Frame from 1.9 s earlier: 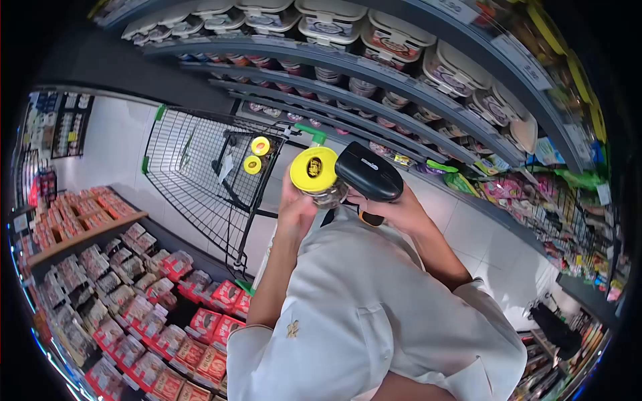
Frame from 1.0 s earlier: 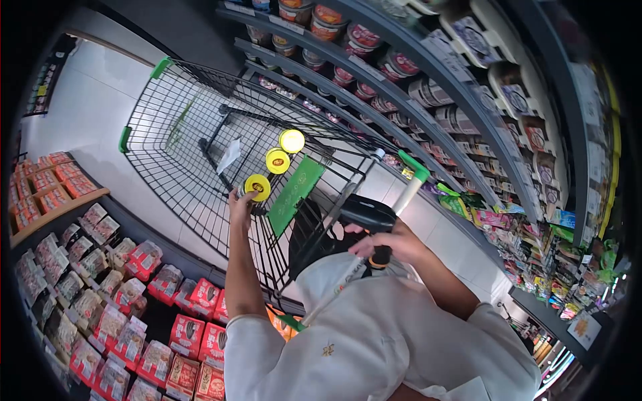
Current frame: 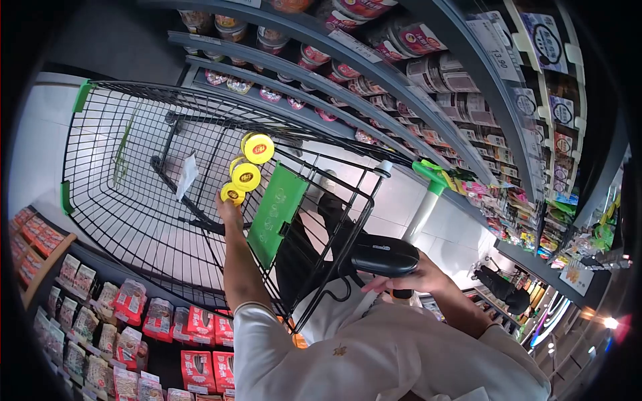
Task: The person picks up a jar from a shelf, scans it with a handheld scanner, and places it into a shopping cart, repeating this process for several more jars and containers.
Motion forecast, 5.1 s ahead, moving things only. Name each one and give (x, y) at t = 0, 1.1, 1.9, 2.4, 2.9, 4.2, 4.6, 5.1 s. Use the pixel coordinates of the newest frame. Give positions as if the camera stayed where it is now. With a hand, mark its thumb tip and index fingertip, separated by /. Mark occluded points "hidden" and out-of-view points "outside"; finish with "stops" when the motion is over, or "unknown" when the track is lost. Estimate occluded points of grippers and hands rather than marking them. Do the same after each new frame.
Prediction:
black handheld barcode scanner: (384, 258) (455, 250) (514, 249) (553, 278) (511, 305) (396, 255) (386, 254) (384, 258)
wide clear jar with yellow lid: hidden hidden hidden (591, 270) (496, 271) (221, 212) (222, 200) (221, 199)
right hand: (390, 284)/(371, 263) (450, 277)/(440, 266) (501, 275)/(504, 259) (540, 300)/(555, 276) (506, 322)/(513, 299) (401, 287)/(375, 258) (390, 286)/(365, 249) (391, 290)/(366, 254)

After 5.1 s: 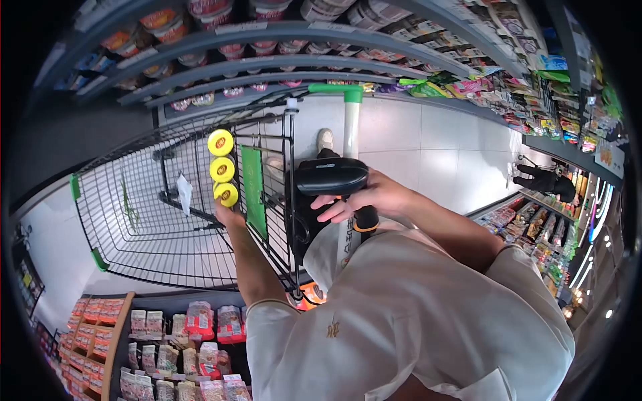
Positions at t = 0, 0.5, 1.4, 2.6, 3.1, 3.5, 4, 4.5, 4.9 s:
black handheld barcode scanner: (333, 179) (323, 182) (381, 136) (520, 205) (472, 140) (414, 136) (271, 194) (271, 181) (272, 182)
wide clear jar with yellow lid: (226, 194) (204, 197) stops
wide clear jar with yellow lid: hidden hidden hidden (402, 114) (376, 124) (320, 178) (203, 228) (215, 214) (218, 213)
left hand: (218, 197)/(221, 195) (185, 154)/(162, 155) unknown
right hand: (351, 206)/(318, 182) (339, 213)/(317, 206) (392, 171)/(373, 158) (519, 227)/(520, 198) (472, 188)/(459, 152) (417, 187)/(393, 146) (289, 223)/(267, 196) (278, 210)/(263, 180) (278, 212)/(261, 181)

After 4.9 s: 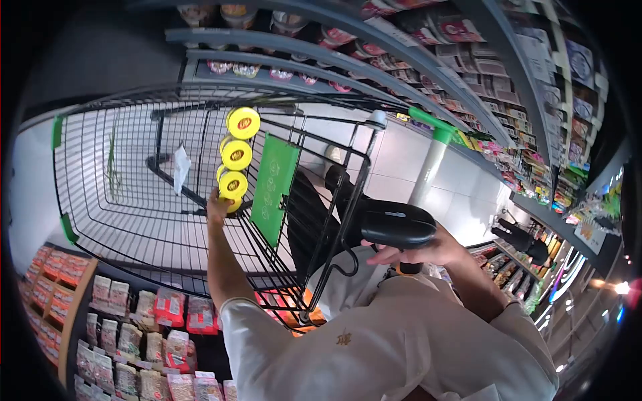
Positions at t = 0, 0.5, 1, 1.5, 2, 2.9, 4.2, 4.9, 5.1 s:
black handheld barcode scanner: (396, 226) (383, 234) (383, 242) (380, 248) (440, 228) (561, 226) (388, 212) (379, 212) (372, 212)
wide clear jar with yellow lid: (230, 203) (215, 202) (215, 202) (215, 202) (215, 202) (215, 202) (215, 202) hidden hidden
wide clear jar with yellow lid: hidden hidden hidden hidden hidden (552, 228) (211, 228) (215, 209) (203, 214)
left hand: (229, 199)/(220, 186) (166, 194)/(154, 180) unknown
right hand: (401, 260)/(377, 217) (395, 261)/(370, 244) (392, 271)/(367, 259) (386, 277)/(364, 266) (438, 258)/(421, 248) (547, 254)/(552, 231) (395, 249)/(365, 220) (385, 254)/(358, 209) (381, 255)/(354, 216)

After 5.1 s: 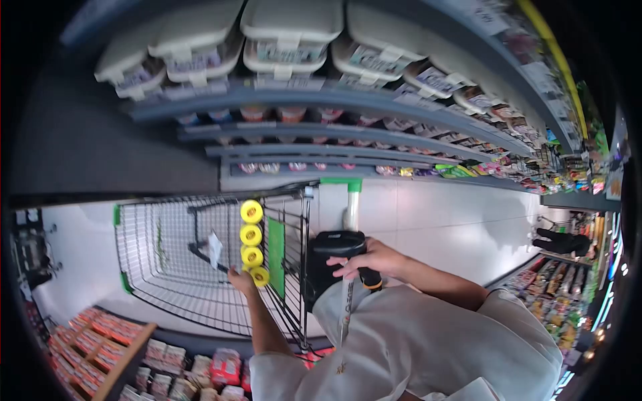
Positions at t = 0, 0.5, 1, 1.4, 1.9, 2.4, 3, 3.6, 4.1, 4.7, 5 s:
black handheld barcode scanner: (340, 246) (319, 248) (357, 233) (464, 197) (512, 218) (496, 212) (403, 216) (305, 231) (318, 231) (329, 238) (330, 241)
wide clear jar with yellow lid: hidden hidden hidden hidden (455, 202) (415, 216) (351, 262) (205, 242) (227, 214) (235, 216) (232, 216)
left hand: (240, 272)/(234, 266) (348, 42)/outside unknown
right hand: (348, 267)/(334, 251) (327, 271)/(316, 260) (364, 261)/(353, 251) (458, 231)/(448, 210) (505, 253)/(507, 228) (491, 245)/(486, 220) (407, 251)/(386, 220) (314, 253)/(303, 241) (323, 254)/(312, 241) (335, 259)/(321, 246) (336, 263)/(327, 255)

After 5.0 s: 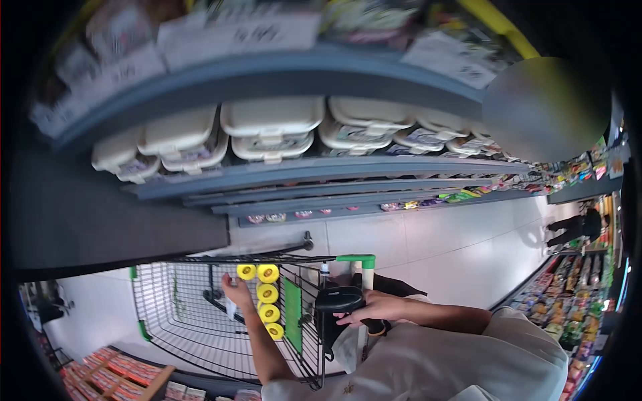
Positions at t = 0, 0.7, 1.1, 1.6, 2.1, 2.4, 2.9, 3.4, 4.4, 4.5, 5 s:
black handheld barcode scanner: (340, 301) (377, 300) (433, 279) (506, 272) (490, 315) (475, 278) (441, 272) (331, 300) (320, 307) (315, 309) (296, 307)
wide clear jar with yellow lid: hidden hidden hidden (432, 294) (440, 329) (457, 316) (432, 320) (226, 307) (226, 278) (215, 282) (215, 282)
right hand: (347, 321)/(339, 313) (392, 321)/(374, 316) (437, 306)/(419, 294) (502, 304)/(494, 280) (501, 320)/(497, 308) (477, 305)/(467, 292) (443, 298)/(431, 287) (344, 320)/(332, 308) (325, 326)/(316, 309) (322, 327)/(313, 316) (303, 325)/(298, 316)

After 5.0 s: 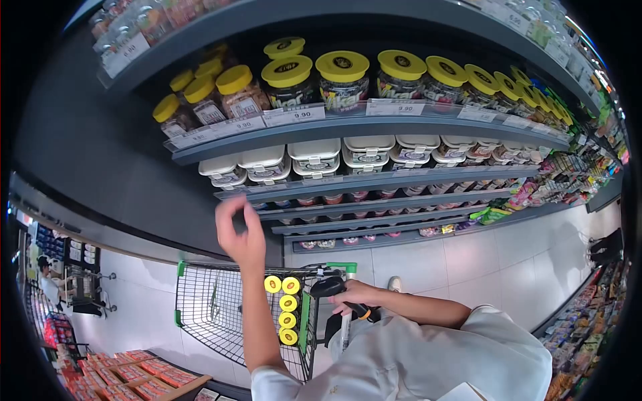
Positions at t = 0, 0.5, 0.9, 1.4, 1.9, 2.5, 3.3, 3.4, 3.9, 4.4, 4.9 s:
black handheld barcode scanner: (329, 288) (323, 283) (325, 283) (382, 289) (370, 292) (330, 289) (332, 291) (332, 291) (331, 291) stops
small yellow-lidded jar of brown snacks: (242, 93) (242, 88) (215, 90) (306, 275) (310, 289) (268, 315) (275, 334) (278, 337) (284, 333) stops
left hand: (247, 207)/(242, 200) (255, 79)/(218, 86) (221, 89)/(177, 85) (276, 262)/(299, 241) (292, 283)/(294, 261) (276, 312)/(262, 310) (282, 330)/(269, 339) (285, 333)/(272, 343) (293, 331)/(281, 342) (265, 309)/(254, 314) (206, 110)/(174, 106)
right hand: (332, 300)/(331, 298) (329, 297)/(326, 294) (334, 302)/(331, 296) (394, 309)/(383, 289) (388, 311)/(377, 302) (337, 308)/(334, 300) (336, 310)/(336, 301) unknown

